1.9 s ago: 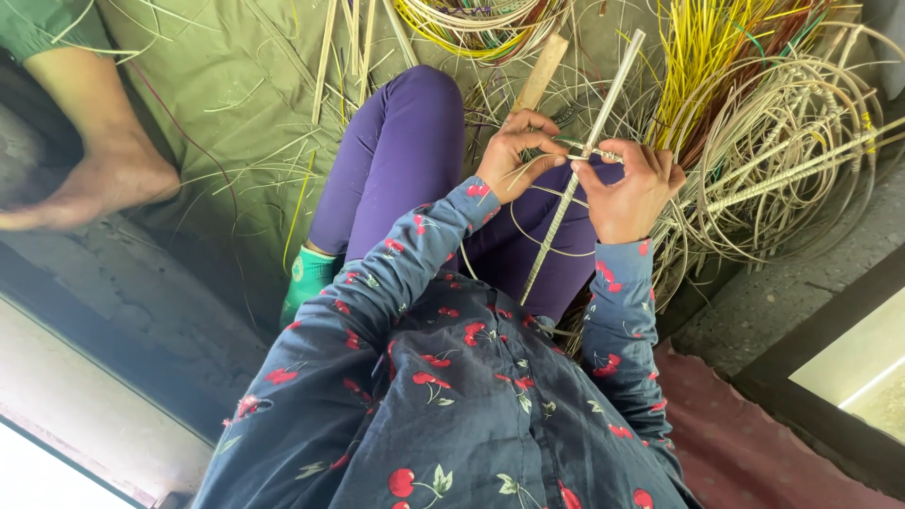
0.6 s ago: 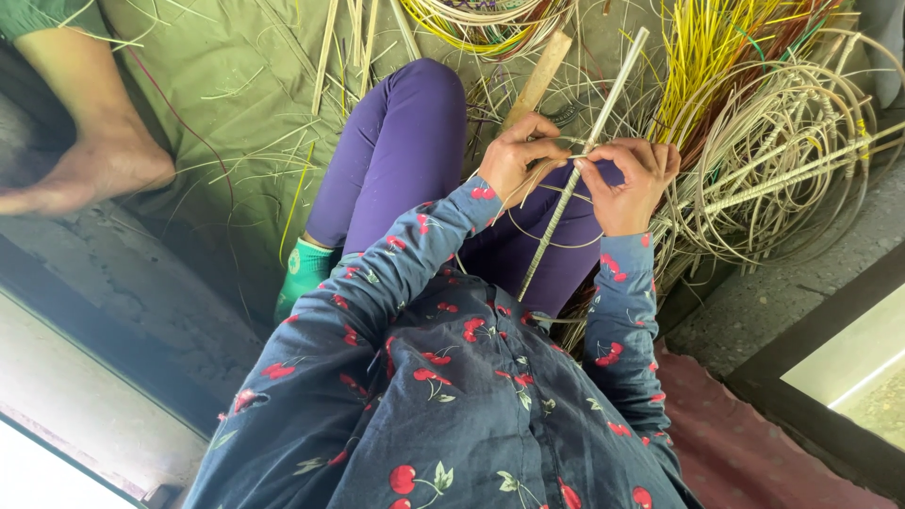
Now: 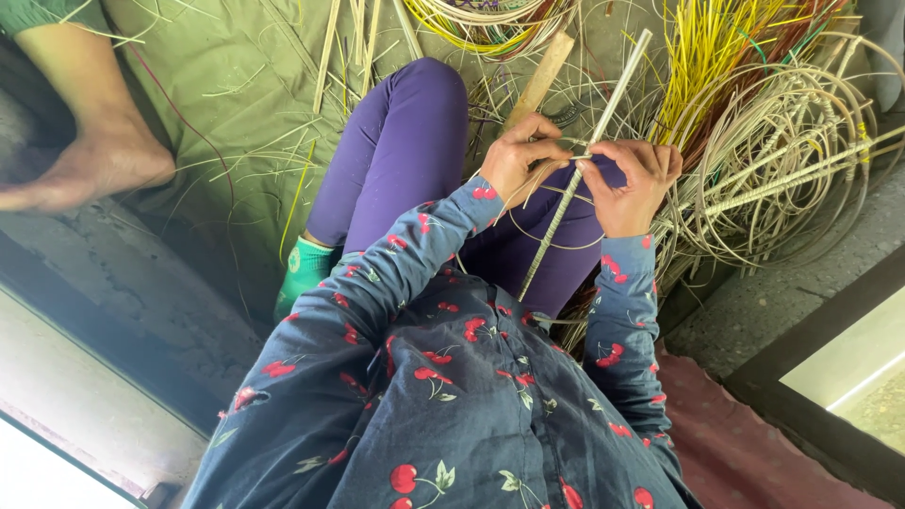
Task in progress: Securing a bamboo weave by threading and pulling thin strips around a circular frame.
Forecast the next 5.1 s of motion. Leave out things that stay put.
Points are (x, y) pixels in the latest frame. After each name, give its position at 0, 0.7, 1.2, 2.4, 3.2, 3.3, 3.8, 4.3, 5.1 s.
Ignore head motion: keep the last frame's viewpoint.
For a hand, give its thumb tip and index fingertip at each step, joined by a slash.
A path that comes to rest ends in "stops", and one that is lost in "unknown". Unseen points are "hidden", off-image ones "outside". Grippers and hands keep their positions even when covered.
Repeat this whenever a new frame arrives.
left hand: (566, 160)/(566, 159) (580, 138)/(590, 135) (585, 131)/(591, 130) (585, 148)/(582, 103) (579, 128)/(573, 131) (577, 130)/(575, 132) (577, 132)/(572, 135) (583, 139)/(582, 143) (588, 154)/(586, 152)
right hand: (574, 156)/(590, 149) (582, 167)/(612, 143) (587, 160)/(617, 132) (604, 138)/(597, 160) (573, 150)/(580, 143) (575, 149)/(578, 144) (596, 164)/(598, 155) (598, 156)/(596, 152) (614, 141)/(601, 142)

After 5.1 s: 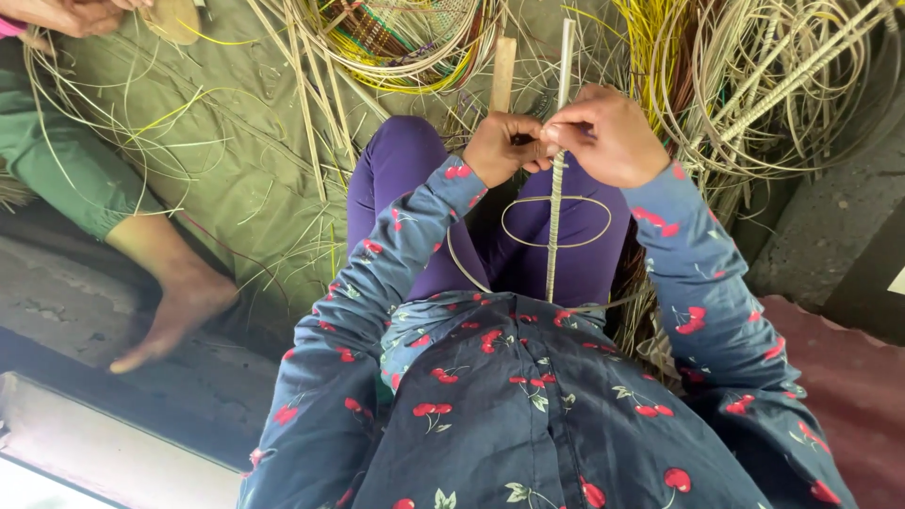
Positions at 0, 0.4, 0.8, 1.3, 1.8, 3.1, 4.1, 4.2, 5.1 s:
circular bamboo frame with wrapped stick: (554, 222) (555, 229) (555, 223) (557, 219) (551, 222) (543, 219) (539, 223) (538, 220) (547, 240)
left hand: (554, 147)/(552, 146) (553, 160)/(553, 154) (553, 147)/(531, 113) (556, 147)/(558, 139) (559, 152)/(550, 145) (539, 142)/(532, 148) (540, 149)/(531, 156) (536, 144)/(527, 152) (552, 184)/(535, 183)
right hand: (560, 130)/(550, 137) (597, 163)/(576, 116) (558, 149)/(555, 141) (576, 158)/(571, 156) (556, 143)/(546, 141) (544, 169)/(553, 180) (614, 146)/(610, 143) (536, 211)/(527, 213) (562, 150)/(542, 180)

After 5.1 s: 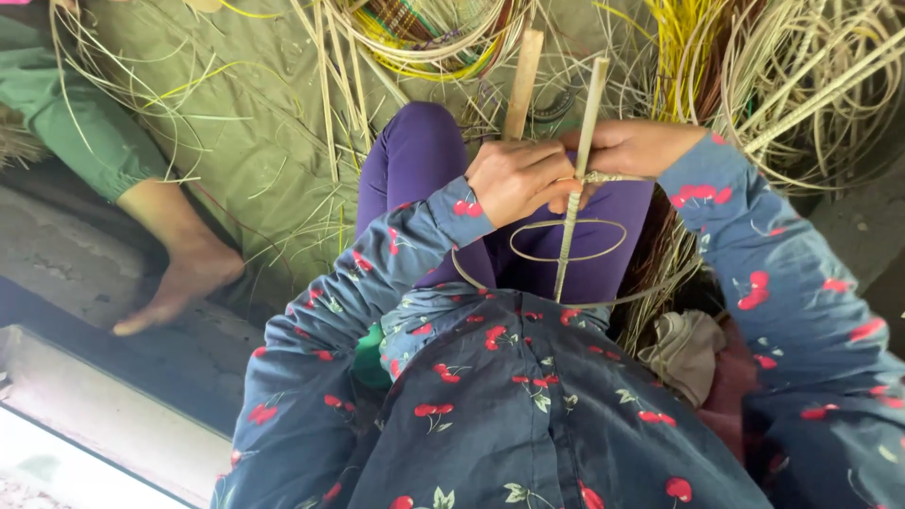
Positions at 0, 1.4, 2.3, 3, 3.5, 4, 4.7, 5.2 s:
circular bamboo frame with wrapped stick: (567, 240) (563, 246) (551, 232) (564, 235) (559, 235) (553, 233) (548, 236) (538, 230)
left hand: (580, 184)/(561, 181) (571, 190)/(560, 182) (557, 171)/(539, 165) (566, 169)/(561, 165) (554, 183)/(558, 165) (552, 161)/(555, 144) (542, 138)/(542, 136) (528, 137)/(528, 136)
right hand: (587, 148)/(564, 178) (576, 177)/(548, 155) (539, 188)/(538, 189) (588, 170)/(577, 160) (571, 170)/(574, 161) (561, 168)/(581, 145) (532, 152)/(551, 156) (536, 145)/(534, 149)

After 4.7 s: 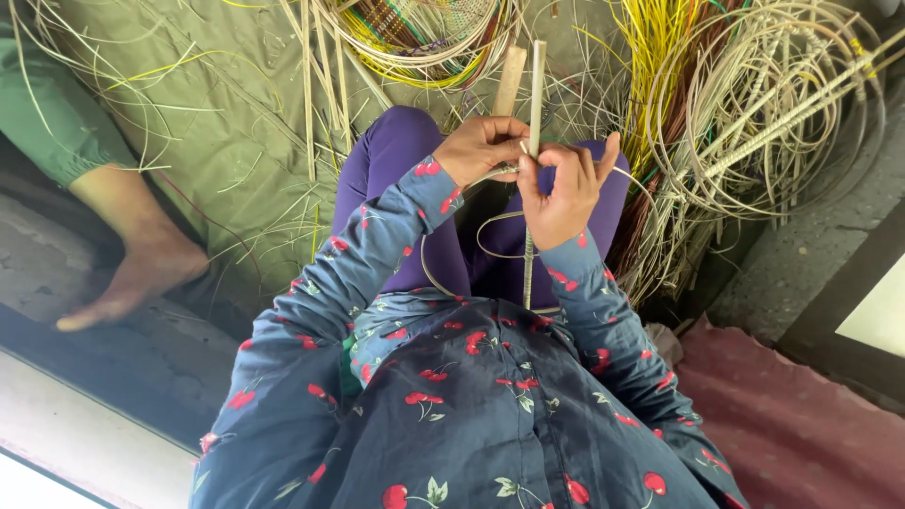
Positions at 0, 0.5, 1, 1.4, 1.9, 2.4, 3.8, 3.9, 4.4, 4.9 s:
left hand: (531, 143)/(531, 143) (518, 142)/(518, 140) (513, 148)/(517, 148) (524, 150)/(529, 150) (522, 150)/(524, 146) (523, 154)/(521, 131) (530, 151)/(535, 137) stops
right hand: (525, 152)/(541, 159) (530, 146)/(527, 150) (525, 143)/(526, 139) (540, 143)/(542, 144) (534, 146)/(528, 140) (540, 150)/(533, 150) (534, 147)/(525, 141) (540, 147)/(531, 141) (537, 142)/(539, 139) (540, 160)/(555, 175)

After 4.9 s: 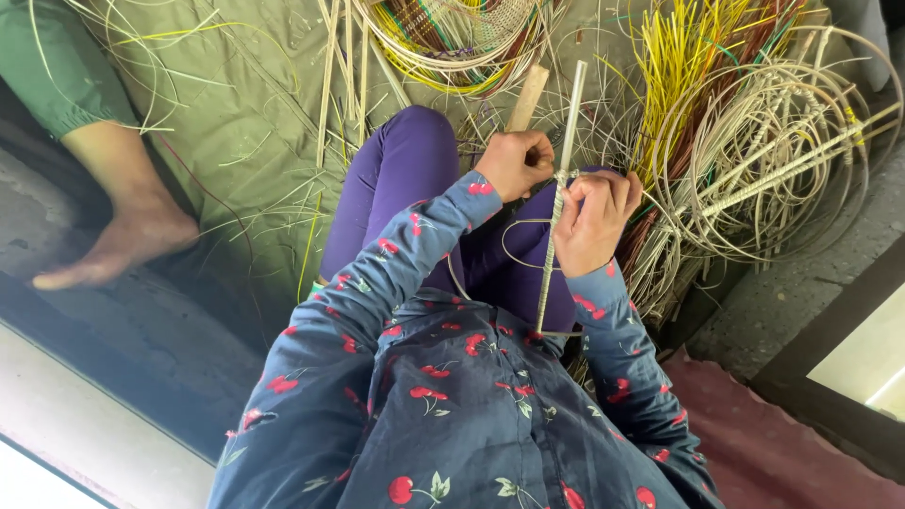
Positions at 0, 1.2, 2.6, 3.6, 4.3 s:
circular bamboo frame with wrapped stick: (552, 246) (553, 250) (537, 251) (542, 258) (509, 237)
left hand: (543, 164)/(546, 163) (563, 174)/(557, 173) (539, 170)/(542, 166) (550, 187)/(554, 190) (535, 156)/(537, 149)
right hand: (560, 179)/(574, 196) (562, 189)/(574, 203) (539, 185)/(538, 191) (567, 180)/(577, 166) (542, 167)/(574, 157)

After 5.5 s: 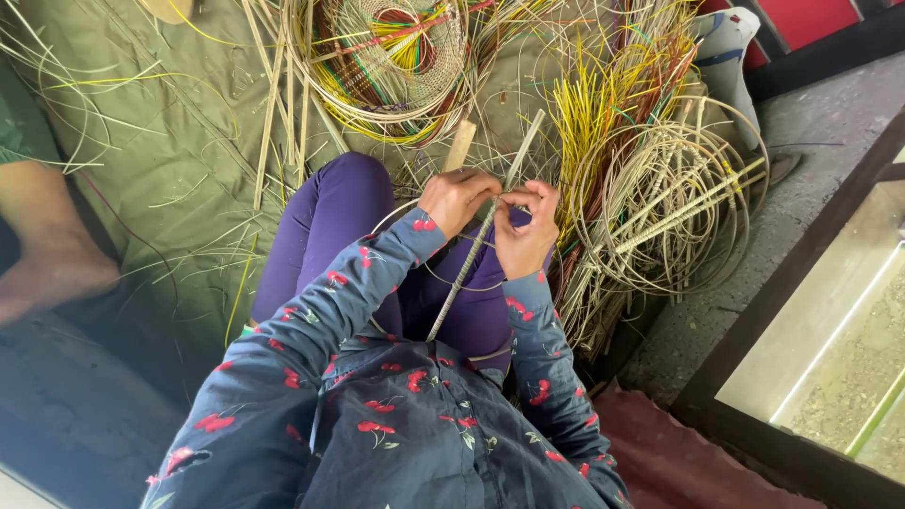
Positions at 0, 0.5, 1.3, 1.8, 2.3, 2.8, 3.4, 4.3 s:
left hand: (492, 189)/(496, 191) (498, 192)/(501, 193) (500, 196)/(500, 195) (488, 193)/(492, 193) (496, 195)/(499, 191) (504, 183)/(501, 180) (512, 192)/(509, 185) (523, 189)/(514, 185)
right hand: (503, 205)/(529, 187) (506, 203)/(534, 204) (512, 199)/(514, 199) (496, 200)/(520, 193) (502, 201)/(517, 208) (507, 211)/(520, 217) (484, 206)/(507, 214) (514, 209)/(515, 214)

